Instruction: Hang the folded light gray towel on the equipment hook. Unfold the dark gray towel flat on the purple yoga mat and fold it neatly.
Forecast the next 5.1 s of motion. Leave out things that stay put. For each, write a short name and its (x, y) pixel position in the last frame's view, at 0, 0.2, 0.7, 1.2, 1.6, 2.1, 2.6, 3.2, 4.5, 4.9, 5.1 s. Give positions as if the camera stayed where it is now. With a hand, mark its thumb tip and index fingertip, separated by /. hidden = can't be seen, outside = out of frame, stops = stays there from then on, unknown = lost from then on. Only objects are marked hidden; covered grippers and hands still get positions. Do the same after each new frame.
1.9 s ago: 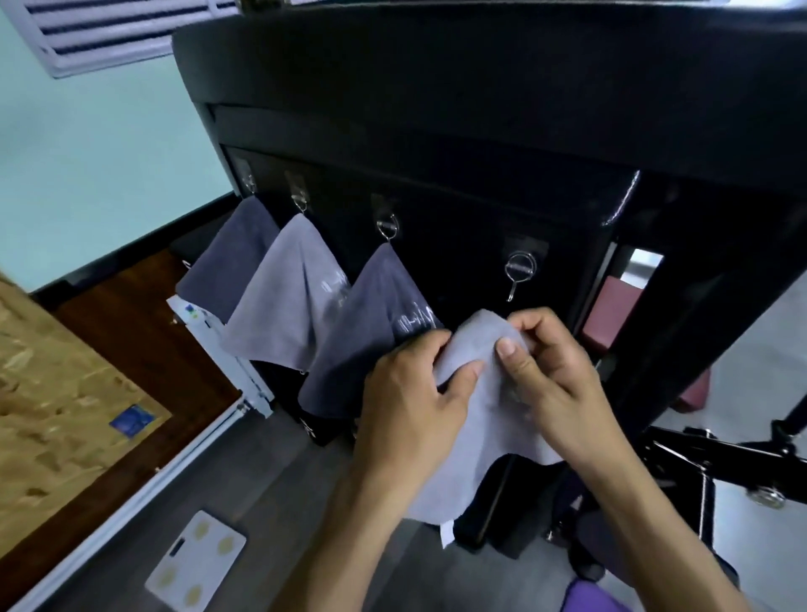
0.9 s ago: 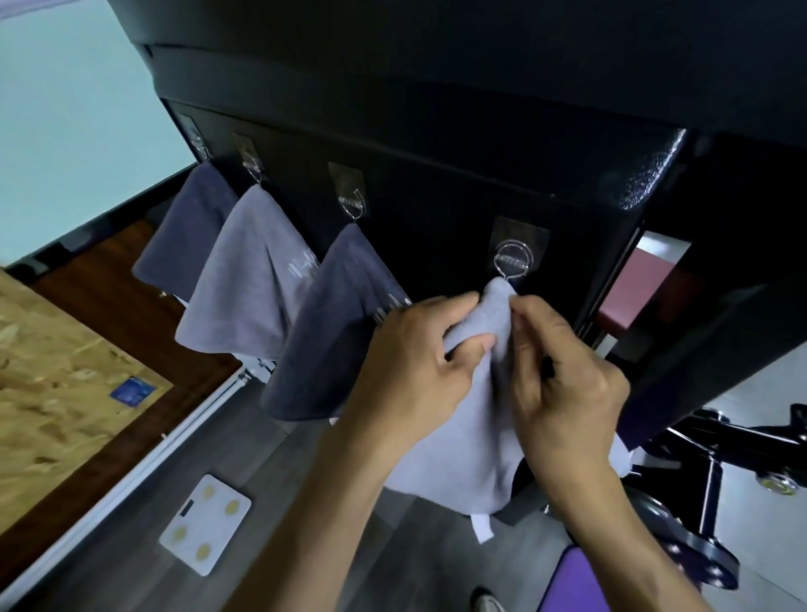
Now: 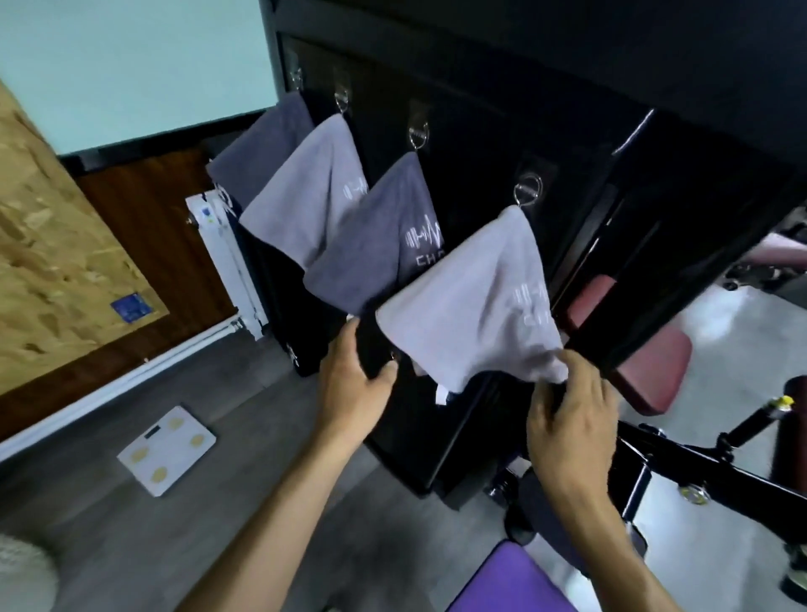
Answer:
light gray towel: (479, 303) (481, 323) stops
left hand: (390, 363)/(357, 318) (357, 483)/(326, 438) outside unknown
right hand: (544, 383)/(556, 356) (495, 551)/(491, 513) outside unknown

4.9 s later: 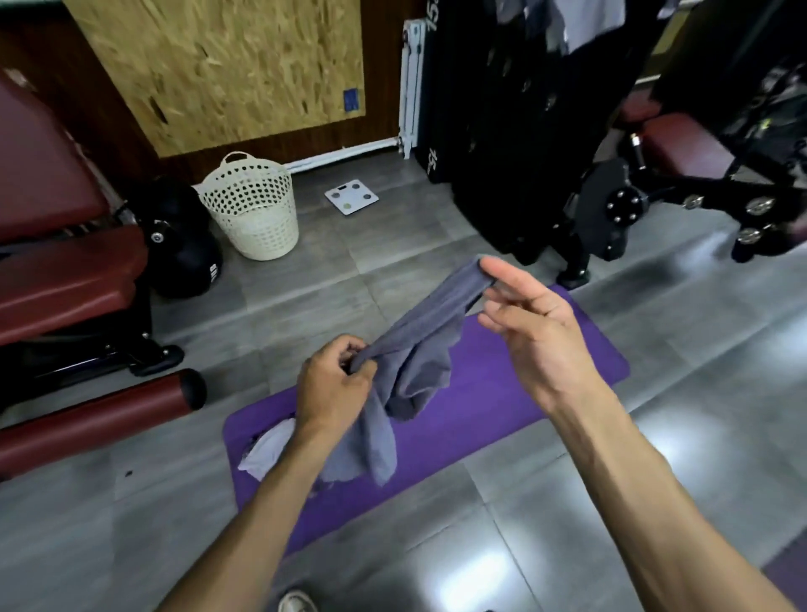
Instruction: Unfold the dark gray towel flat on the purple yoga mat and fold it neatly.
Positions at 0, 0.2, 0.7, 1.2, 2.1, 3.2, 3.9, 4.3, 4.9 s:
dark gray towel: (403, 366) (481, 361) (572, 377) (639, 302) (560, 272) (576, 244) (561, 291) (574, 351) (463, 315)
left hand: (366, 367)/(371, 366) (404, 365)/(406, 368) (583, 404)/(581, 397) (633, 303)/(623, 288) (500, 316)/(518, 302) (570, 238)/(561, 242) (489, 316)/(479, 307) (464, 354)/(459, 361) (415, 347)/(415, 350)
right hand: (498, 317)/(495, 268) (640, 317)/(635, 267) (635, 251)/(641, 229) (706, 227)/(687, 226) (670, 215)/(663, 214) (620, 176)/(629, 164) (669, 259)/(665, 264) (635, 287)/(642, 282) (527, 301)/(531, 300)

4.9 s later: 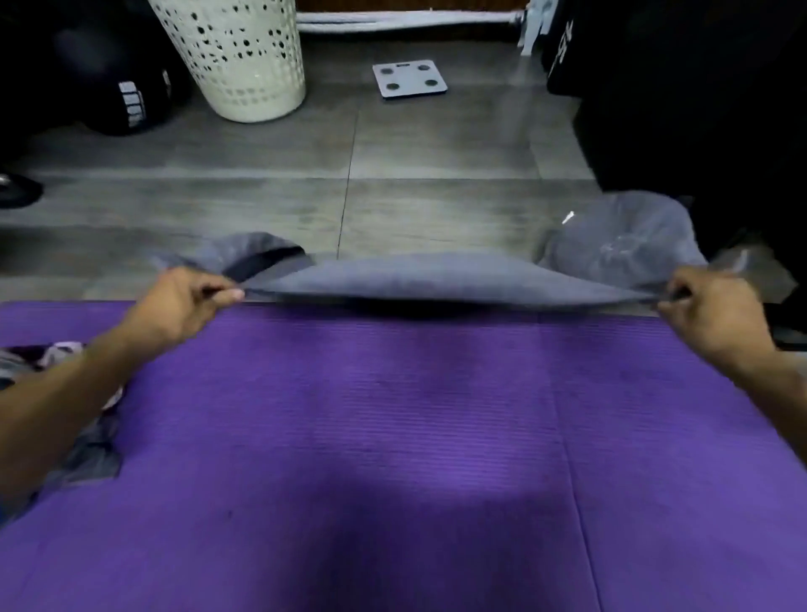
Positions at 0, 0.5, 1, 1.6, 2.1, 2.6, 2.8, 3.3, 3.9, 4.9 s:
dark gray towel: (441, 278) (437, 405) (443, 449) (472, 449) (464, 440) (467, 444) (464, 449) (459, 456) (484, 489) (432, 492)
left hand: (242, 296)/(241, 304) (271, 517)/(271, 520) unknown
right hand: (657, 308)/(673, 308) (638, 526)/(631, 522) (656, 540)/(630, 514) (762, 568)/(773, 577) (611, 390)/(627, 370) (597, 449)/(612, 419) (626, 552)/(628, 519) (754, 574)/(766, 574) outside (317, 392)/(309, 384)

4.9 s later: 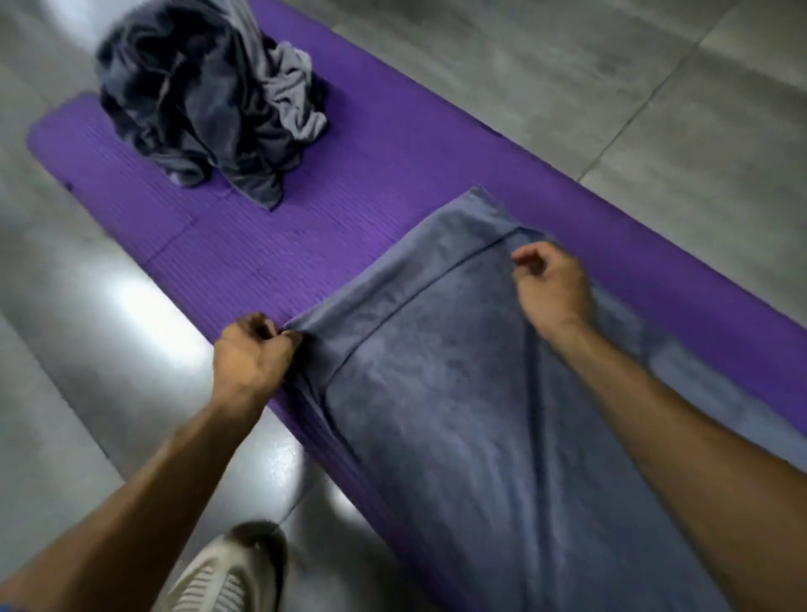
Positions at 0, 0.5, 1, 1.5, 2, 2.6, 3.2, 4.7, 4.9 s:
dark gray towel: (567, 486) (538, 448) (549, 454) (542, 464) (547, 476) (632, 493) (616, 508) stops
left hand: (293, 338)/(277, 345) (262, 366)/(270, 353) (297, 399)/(300, 344) (311, 401)/(300, 393) (311, 404)/(295, 395) (354, 412)/(332, 386) outside/(649, 597) outside outside
right hand: (516, 266)/(512, 250) (470, 204)/(466, 204) (439, 237)/(452, 209) (469, 232)/(475, 228) (481, 218)/(489, 202) (442, 442)/(453, 395) outside outside outside

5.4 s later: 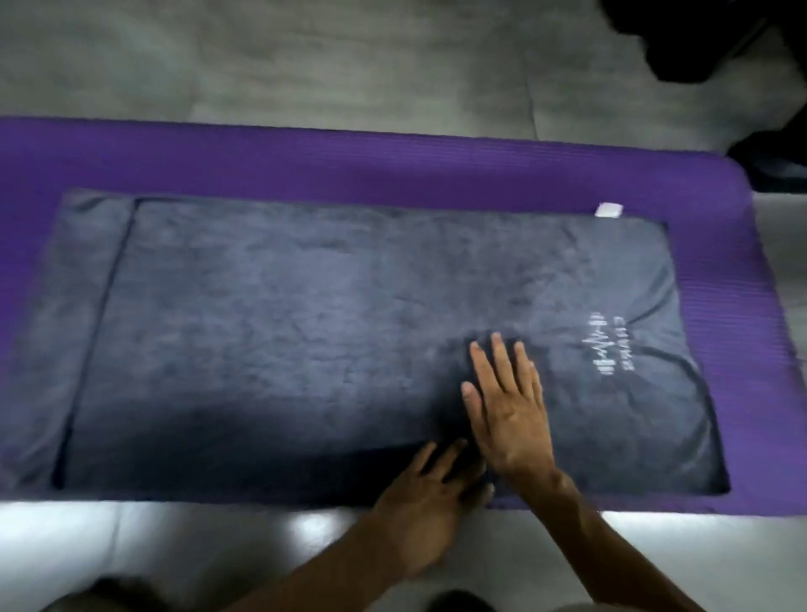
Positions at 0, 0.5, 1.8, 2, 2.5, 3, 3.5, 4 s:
dark gray towel: (366, 347) (426, 333) (436, 353) (445, 354) (480, 355) (488, 352) (446, 347) (435, 351)
left hand: (436, 534)/(473, 497) (34, 402)/(1, 384) (320, 467)/(332, 452) (345, 474)/(352, 459) (428, 497)/(439, 473) (449, 453)/(443, 444) (277, 458)/(265, 466) (259, 442)/(247, 452)
right hand: (455, 383)/(464, 348) (258, 413)/(246, 371) (256, 255)/(269, 241) (320, 237)/(327, 224) (400, 214)/(396, 208) (427, 240)/(435, 219) (271, 270)/(276, 232) (268, 248)/(290, 245)

